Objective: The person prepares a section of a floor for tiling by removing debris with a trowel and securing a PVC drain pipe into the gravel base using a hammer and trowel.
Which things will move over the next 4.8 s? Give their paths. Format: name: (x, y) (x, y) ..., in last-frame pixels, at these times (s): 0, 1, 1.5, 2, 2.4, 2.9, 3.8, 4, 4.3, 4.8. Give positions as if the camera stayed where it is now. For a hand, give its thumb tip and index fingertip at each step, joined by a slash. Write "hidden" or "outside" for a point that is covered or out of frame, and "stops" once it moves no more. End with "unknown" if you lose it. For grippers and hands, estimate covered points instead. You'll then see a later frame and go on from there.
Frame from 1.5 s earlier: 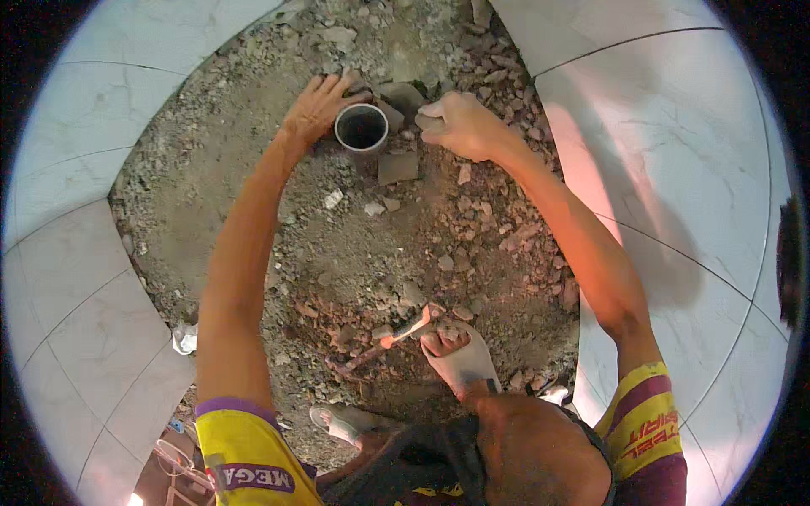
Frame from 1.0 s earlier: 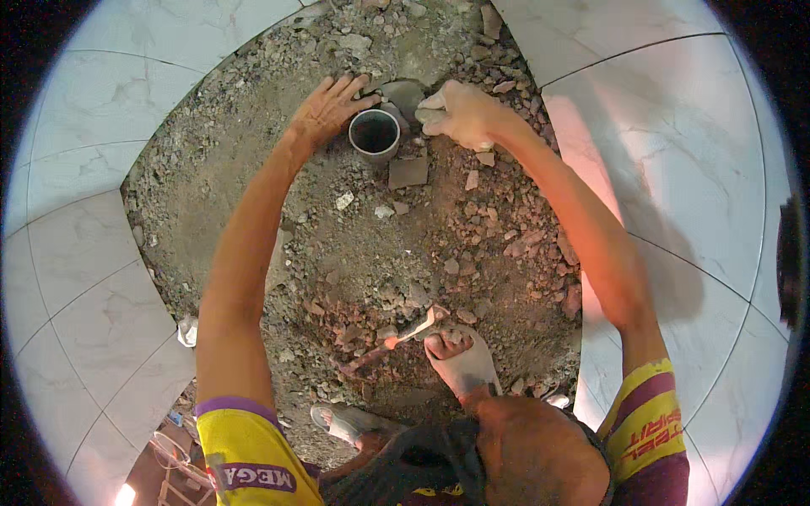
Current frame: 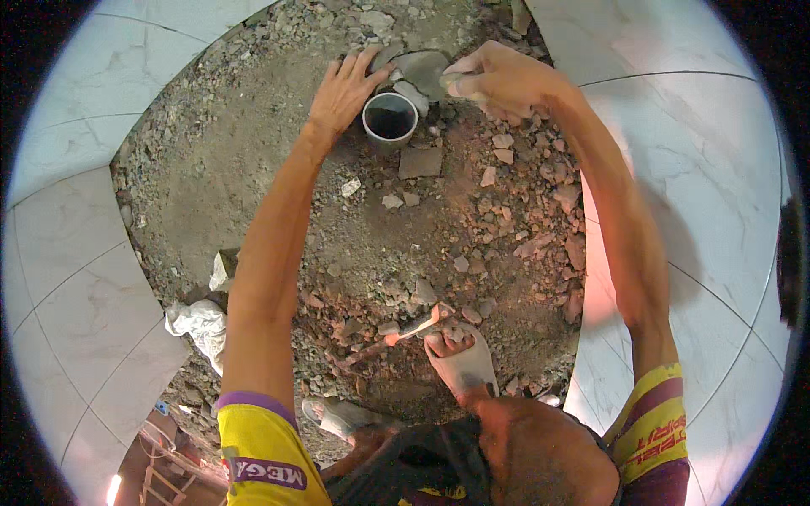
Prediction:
wooden-handled metal trowel: (430, 75) (462, 97) (416, 88) (445, 91) (440, 170) (307, 294) (457, 145) (451, 118) (449, 136) (456, 149)
square brown tile fragment: (420, 162) (420, 162) (420, 162) (420, 162) (404, 178) (306, 308) hidden hidden hidden (285, 330)
flat dark concrete chunk: (386, 61) (385, 57) (229, 83) (196, 111) stops
left hand: (362, 81)/(387, 64) (377, 87)/(393, 73) (284, 100)/(287, 68) (368, 120)/(390, 85) (361, 152)/(360, 131) (241, 259)/(233, 244) (362, 100)/(389, 83) (370, 89)/(396, 77) (373, 89)/(391, 76) (269, 116)/(263, 88)
right hand: (455, 86)/(464, 96) (503, 153)/(500, 121) (463, 116)/(462, 103) (491, 122)/(490, 105) (485, 222)/(470, 188) (377, 331)/(352, 293) (491, 185)/(485, 168) (489, 159)/(486, 141) (475, 186)/(475, 164) (484, 193)/(482, 176)

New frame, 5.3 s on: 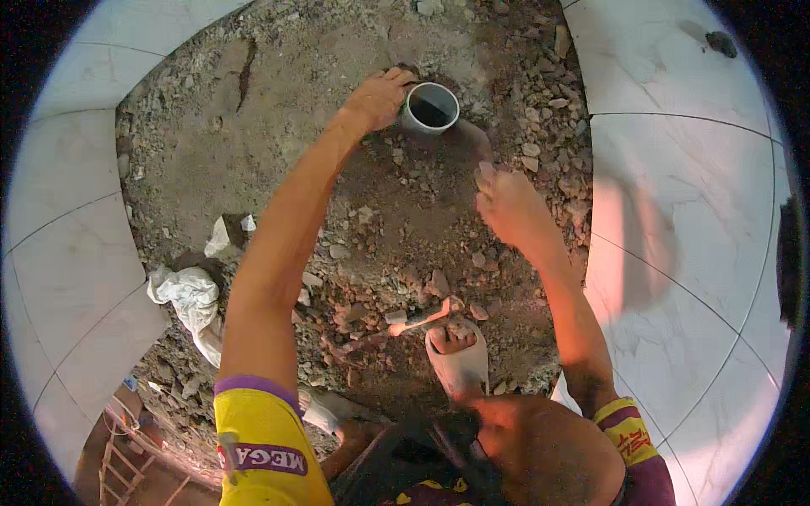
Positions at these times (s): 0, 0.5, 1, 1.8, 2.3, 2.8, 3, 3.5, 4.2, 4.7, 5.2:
wooden-handled metal trowel: (477, 145) (427, 179) (358, 79) (485, 143) (399, 215) (395, 187) (319, 276) (378, 241) (410, 266) (457, 195) (357, 226)
left hand: (394, 108)/(413, 88) (371, 163)/(379, 144) (244, 168)/(234, 149) (408, 141)/(400, 120) (349, 194)/(343, 177) (244, 272)/(232, 254) (232, 270)/(222, 251) (249, 276)/(245, 258) (297, 240)/(297, 219) (414, 149)/(400, 132) (321, 202)/(309, 179)
right hand: (483, 190)/(483, 169) (434, 234)/(437, 202) (435, 149)/(409, 107) (510, 192)/(503, 168) (416, 282)/(415, 251) (408, 251)/(410, 212) (378, 321)/(356, 277) (425, 299)/(413, 265) (459, 315)/(451, 281) (469, 235)/(473, 237) (384, 294)/(387, 265)

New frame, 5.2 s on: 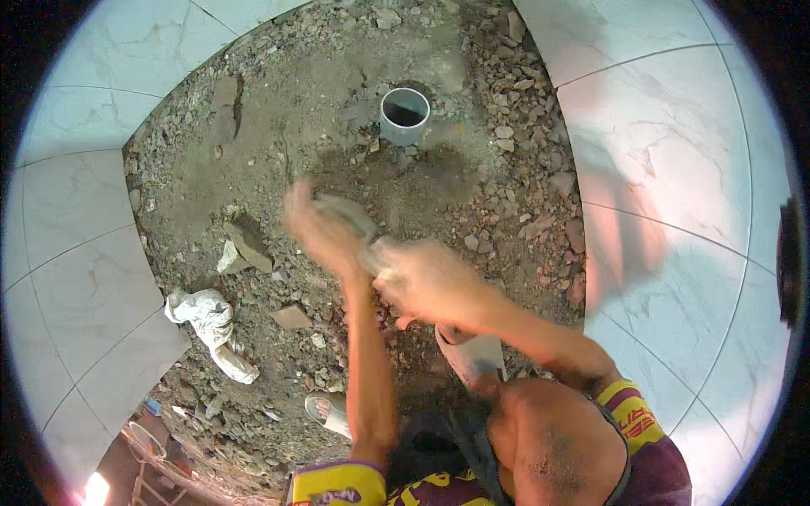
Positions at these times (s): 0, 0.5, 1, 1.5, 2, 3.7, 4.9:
wooden-handled metal trowel: (352, 221) (487, 111) (415, 72) (380, 81) (365, 88) (414, 147) (434, 186)
left hand: (320, 207)/(306, 187) (261, 119)/(247, 109) (277, 117)/(264, 108) (277, 117)/(264, 109) (279, 116)/(264, 109) (274, 113)/(258, 103) (399, 144)/(390, 145)
right hand: (384, 282)/(385, 255) (512, 183)/(519, 155) (460, 76)/(443, 62) (422, 62)/(401, 57) (403, 60)/(390, 59) (464, 208)/(433, 170) (448, 229)/(452, 221)

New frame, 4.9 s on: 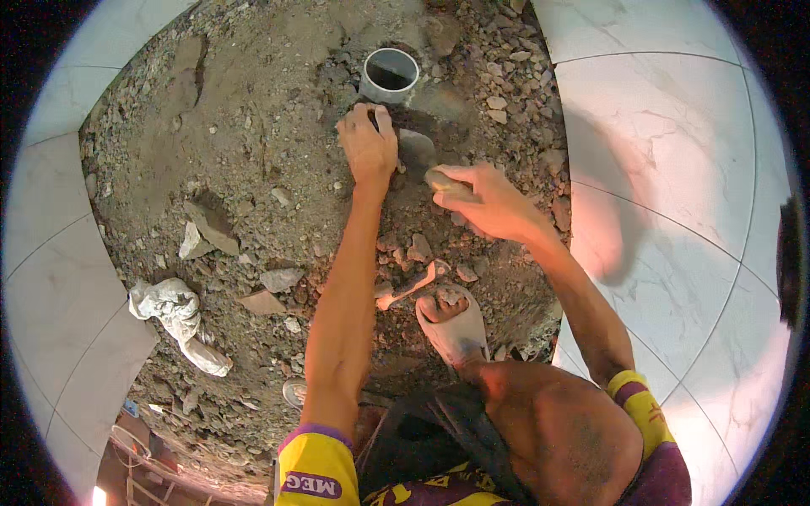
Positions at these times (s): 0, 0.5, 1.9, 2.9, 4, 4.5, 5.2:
wooden-handled metal trowel: (420, 157) (441, 146) (506, 94) (502, 84) (532, 103) (523, 94) (499, 63)
left hand: (378, 110)/(368, 111) (254, 188)/(246, 174) (431, 109)/(436, 86) (434, 109)/(449, 85) (446, 105)/(451, 82) (465, 103)/(451, 82) (449, 97)/(440, 82)
right hand: (435, 205)/(438, 195) (488, 220)/(485, 202) (539, 132)/(531, 102) (538, 113)/(541, 100) (570, 145)/(566, 122) (557, 110)/(549, 107) (521, 17)/(520, 41)

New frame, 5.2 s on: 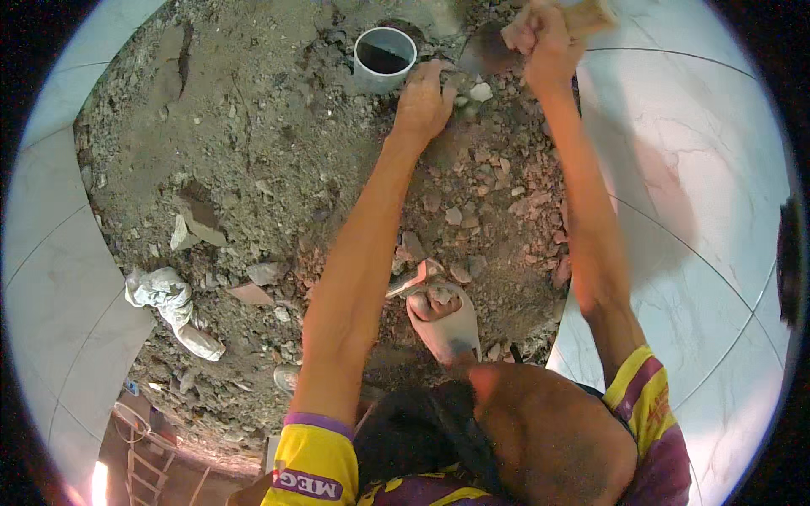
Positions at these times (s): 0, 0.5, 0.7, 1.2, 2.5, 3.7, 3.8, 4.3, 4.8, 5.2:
wooden-handled metal trowel: (504, 43) (481, 30) (483, 26) (469, 26) (565, 98) (504, 94) (529, 87) (568, 124) (506, 12) (467, 92)
large pale concrete chunk: (442, 16) (442, 16) (442, 16) (442, 16) (442, 16) (442, 16) (442, 16) outside (352, 215) (308, 166)
brownish rough stone: hidden hidden hidden hidden (462, 96) (252, 352) stops
left hand: (451, 77)/(442, 61) (459, 81)/(442, 63) (460, 82)/(445, 66) (460, 85)/(443, 67) (482, 112)/(461, 73) (438, 86)/(422, 49) (443, 66)/(420, 29) (473, 6)/(417, 4) (350, 240)/(322, 214) (427, 126)/(423, 89)
right hand: outside/(530, 19) outside outside outside (645, 85)/(633, 108) (532, 91)/(529, 107) (569, 87)/(563, 103) (625, 160)/(607, 168) (533, 17)/(527, 20) (519, 70)/(513, 84)

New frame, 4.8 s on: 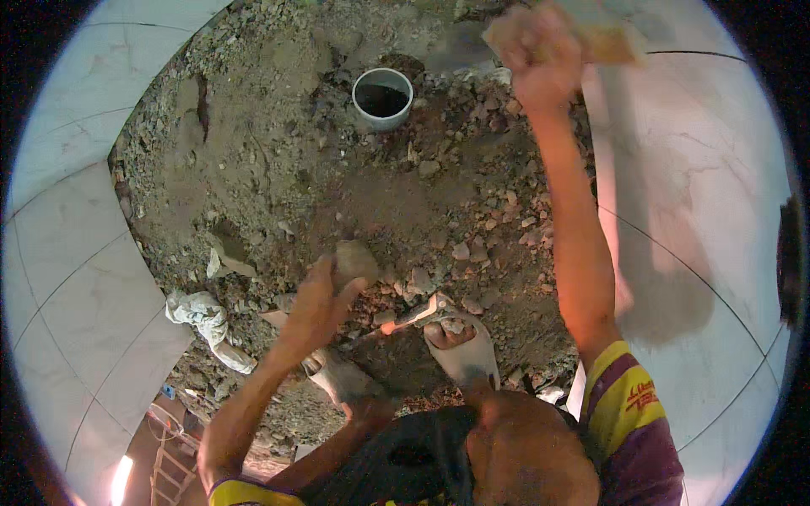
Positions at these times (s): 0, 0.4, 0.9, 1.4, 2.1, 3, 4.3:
wooden-handled metal trowel: (494, 44) (466, 133) (463, 84) (449, 93) (498, 52) (326, 312) (462, 72)
large pale concrete chunk: (354, 264) (308, 227) (308, 227) (308, 227) (308, 227) (308, 227) hidden
left hand: (362, 280)/(339, 255) (431, 170)/(424, 134) (436, 141)/(414, 93) (436, 118)/(407, 77) (454, 116)/(436, 93) (308, 300)/(298, 285) (407, 172)/(399, 142)
right hand: (520, 45)/(517, 49) (515, 105)/(512, 119) (490, 73)/(493, 90) (465, 91)/(467, 95) (513, 48)/(516, 69) (339, 321)/(353, 317) (512, 61)/(514, 77)

